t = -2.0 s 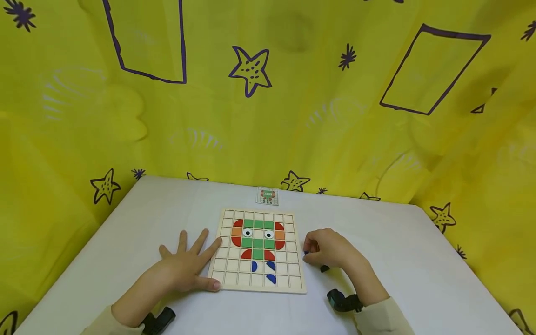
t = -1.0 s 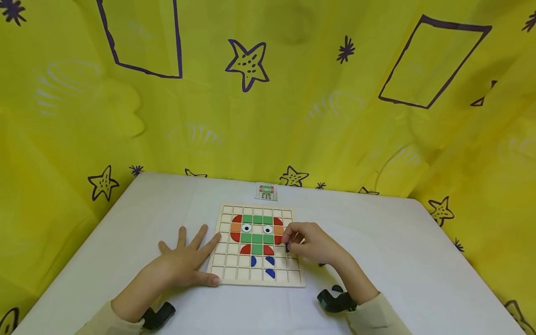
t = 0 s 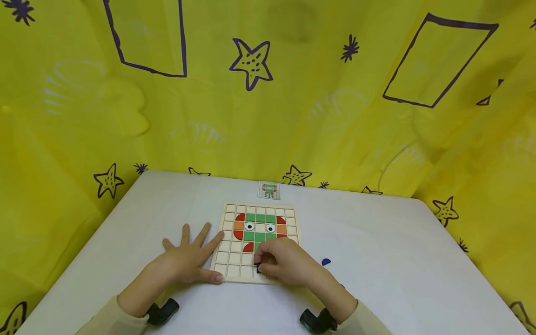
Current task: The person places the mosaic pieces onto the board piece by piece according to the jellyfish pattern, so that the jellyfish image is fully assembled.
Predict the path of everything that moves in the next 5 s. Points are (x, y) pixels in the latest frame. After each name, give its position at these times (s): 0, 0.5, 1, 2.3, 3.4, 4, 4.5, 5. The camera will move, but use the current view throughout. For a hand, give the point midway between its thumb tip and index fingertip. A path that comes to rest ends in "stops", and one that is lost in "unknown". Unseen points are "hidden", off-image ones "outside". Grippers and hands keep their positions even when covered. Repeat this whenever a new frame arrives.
blue semicircle mosaic piece: (326, 262) (326, 262) hidden hidden (322, 268) (289, 249) (262, 233) (252, 237)
right hand: (263, 268) (265, 274) (267, 269) (326, 257) (326, 274) (302, 238) (267, 231) (255, 235)

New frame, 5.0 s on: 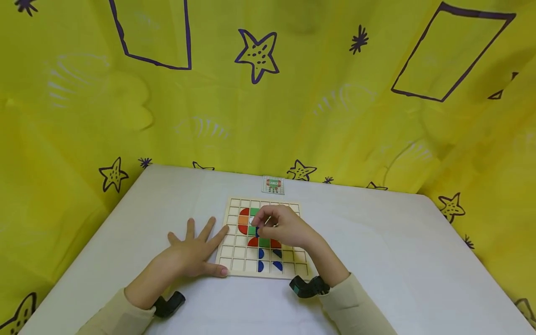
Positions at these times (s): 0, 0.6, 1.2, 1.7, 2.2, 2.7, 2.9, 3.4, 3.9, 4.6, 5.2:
blue semicircle mosaic piece: (257, 232) (250, 254) (250, 254) (250, 254) (250, 254) (250, 254) (250, 254) (250, 254) (250, 254) hidden hidden
blue semicircle mosaic piece: (333, 278) (333, 278) (333, 278) (333, 278) (333, 278) (330, 276) (330, 275) (305, 262) (279, 248) (250, 261) hidden
right hand: (260, 230) (254, 253) (253, 253) (265, 237) (324, 266) (330, 279) (332, 280) (319, 263) (283, 252) (254, 260) unknown

